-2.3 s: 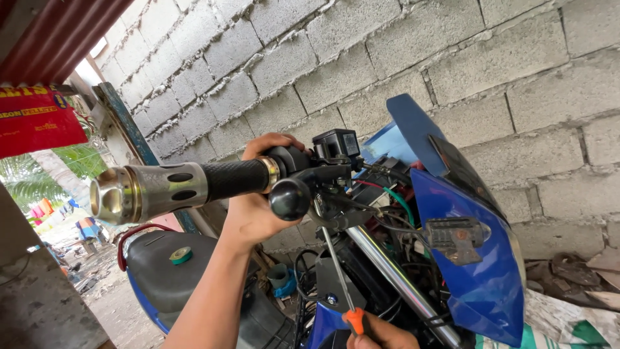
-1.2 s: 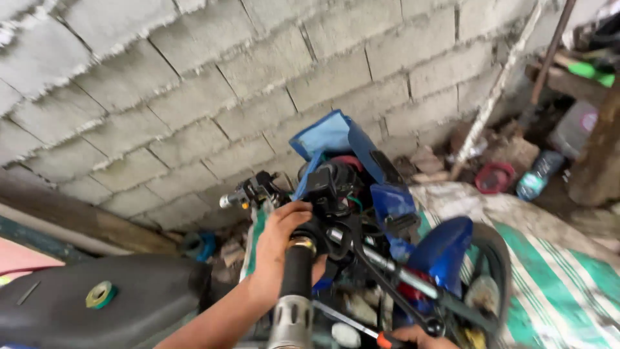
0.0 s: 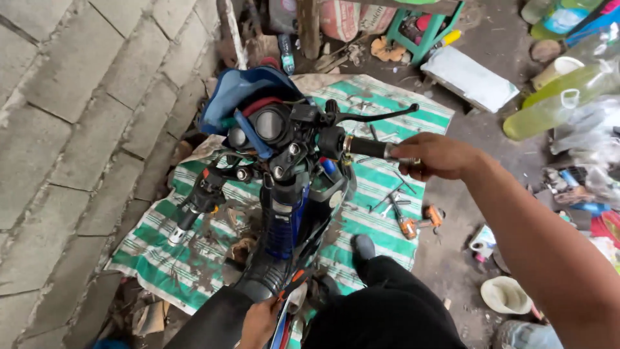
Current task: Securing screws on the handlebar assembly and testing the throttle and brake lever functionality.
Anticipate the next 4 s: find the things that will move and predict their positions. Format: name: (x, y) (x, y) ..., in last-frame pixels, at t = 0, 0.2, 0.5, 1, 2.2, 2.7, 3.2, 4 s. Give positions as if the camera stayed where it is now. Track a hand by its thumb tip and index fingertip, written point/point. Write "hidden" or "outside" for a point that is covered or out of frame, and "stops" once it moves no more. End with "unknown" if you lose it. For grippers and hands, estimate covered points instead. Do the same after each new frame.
orange and black handled screwdriver: (283, 293) (294, 292) (297, 296) (299, 297) (303, 296) (303, 294) (306, 305) (301, 305)
left hand: (281, 301)/(281, 302) (296, 303)/(296, 300) (295, 305)/(295, 310) (295, 307)/(299, 306) (301, 307)/(302, 315) (301, 305)/(304, 310) (306, 315)/(308, 317) (302, 315)/(306, 316)
right hand: (391, 152)/(397, 165) (389, 159)/(396, 167) (398, 163)/(396, 136) (408, 129)/(395, 150) (354, 157)/(369, 158) (348, 151)/(360, 138) (371, 142)/(369, 136) (362, 149)/(372, 142)

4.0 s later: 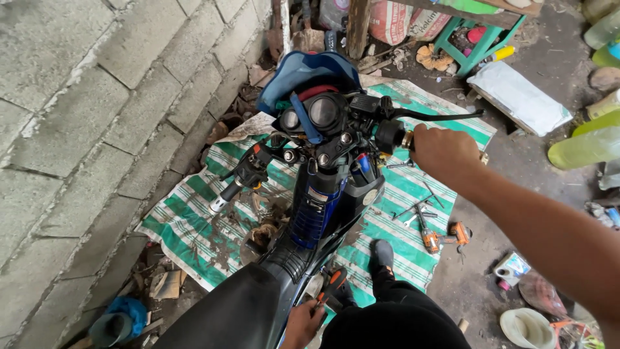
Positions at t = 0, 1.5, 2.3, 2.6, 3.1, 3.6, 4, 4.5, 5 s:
orange and black handled screwdriver: (323, 296) (321, 293) (414, 264) (441, 276) (447, 281) (431, 273) (357, 275) (261, 265) (262, 263)
left hand: (323, 305)/(325, 307) (322, 303)/(323, 309) (413, 270)/(411, 249) (388, 165)/(402, 111) (400, 156)/(398, 124) (406, 176)/(396, 109) (356, 282)/(344, 279) (258, 270)/(258, 260) (259, 269)/(259, 262)
right hand: (416, 149)/(427, 144) (414, 162)/(430, 135) (422, 283)/(424, 279) (458, 295)/(458, 291) (460, 296)/(461, 292) (447, 288)/(449, 286) (406, 233)/(395, 213) (406, 155)/(423, 158) (423, 140)/(424, 138)

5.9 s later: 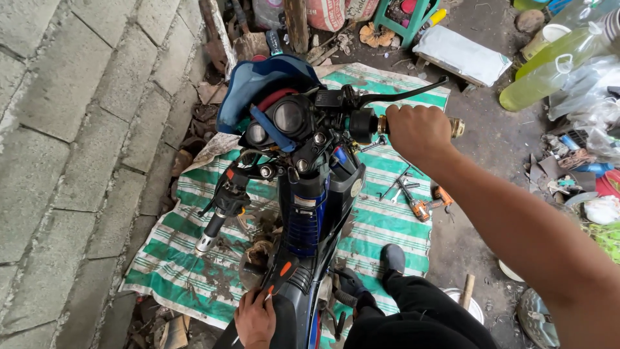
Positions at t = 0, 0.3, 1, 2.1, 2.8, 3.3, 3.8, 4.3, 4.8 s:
orange and black handled screwdriver: (270, 290) (269, 290) (269, 291) (270, 292) (271, 293) (270, 292) (269, 294) (369, 256) (446, 179)
left hand: (269, 297)/(268, 290) (268, 296)/(267, 290) (269, 297)/(268, 290) (268, 298)/(268, 291) (269, 300)/(269, 292) (268, 299)/(268, 292) (267, 299)/(268, 292) (370, 258)/(367, 254) (407, 185)/(398, 177)
right hand: (402, 123)/(401, 126) (378, 144)/(400, 127) (395, 134)/(403, 125) (408, 128)/(408, 127) (407, 129)/(406, 128) (395, 139)/(393, 119) (403, 138)/(408, 129) (464, 120)/(460, 134) (461, 177)/(450, 182)

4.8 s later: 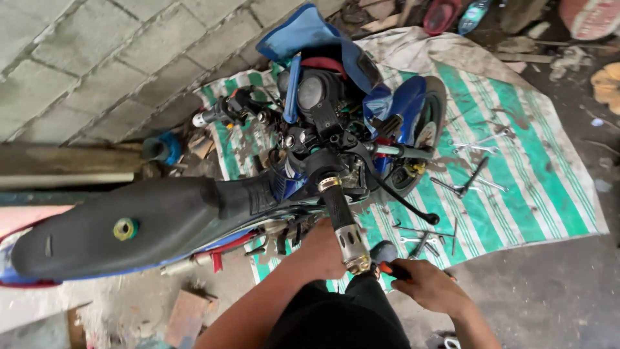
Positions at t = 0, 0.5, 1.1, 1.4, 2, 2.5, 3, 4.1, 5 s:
orange and black handled screwdriver: (384, 268) (408, 235) (381, 160) (379, 166) (410, 247) (273, 252) (216, 199) (227, 199) (227, 199)
black throttle grip with metal end: (343, 223) (343, 223) (343, 223) (343, 223) (343, 223) (343, 223) (358, 229) (349, 214) (358, 215)
left hand: (339, 233)/(347, 221) (334, 158)/(326, 159) (334, 154)/(324, 159) (338, 154)/(328, 158) (301, 180)/(326, 190) (282, 219)/(288, 234) (212, 171)/(218, 185) (225, 182)/(222, 184) (225, 181)/(223, 183)
right hand: (392, 281)/(386, 274) (405, 243)/(406, 248) (333, 184)/(331, 173) (336, 186)/(338, 179) (398, 245)/(396, 248) (267, 290)/(283, 266) (332, 216)/(342, 225) (328, 200)/(336, 212) (329, 198)/(345, 202)

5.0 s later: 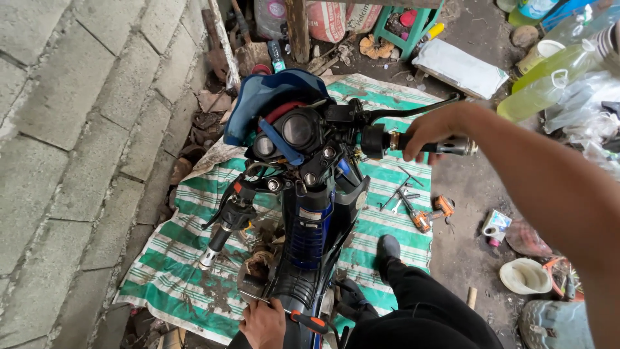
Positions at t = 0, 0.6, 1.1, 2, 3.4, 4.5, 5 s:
right hand: (404, 159)/(407, 158) (414, 146)/(422, 144) (401, 160)/(419, 159) (429, 152)/(424, 160) (416, 154)/(425, 143) (409, 144)/(414, 142) (411, 162)/(417, 156)

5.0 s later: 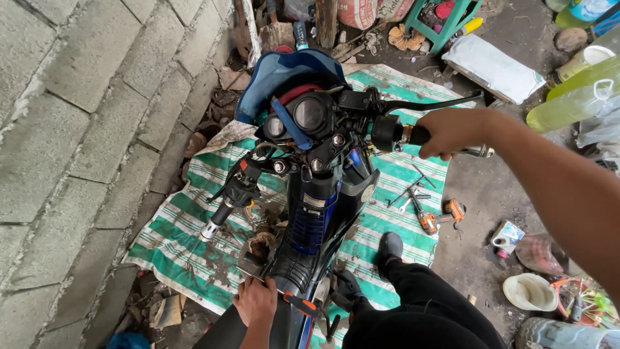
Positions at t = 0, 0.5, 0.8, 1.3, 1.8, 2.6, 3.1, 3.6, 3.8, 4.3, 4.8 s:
orange and black handled screwdriver: (281, 294) (282, 294) (281, 294) (281, 294) (281, 295) (281, 291) (280, 289) (319, 293) (341, 317) outside outside
left hand: (266, 277)/(263, 287) (266, 278)/(264, 288) (266, 278)/(263, 288) (267, 279)/(261, 285) (266, 279)/(262, 286) (266, 275)/(265, 285) (263, 272)/(262, 282) (295, 280)/(312, 283) (316, 305)/(329, 310) outside outside
right hand: (422, 157)/(429, 150) (432, 140)/(429, 134) (415, 153)/(424, 135) (419, 153)/(427, 148) (408, 143)/(406, 133) (412, 154)/(419, 141) (430, 139)/(436, 133) (349, 312)/(342, 272) (361, 332)/(369, 326) outside (414, 323)/(409, 312)

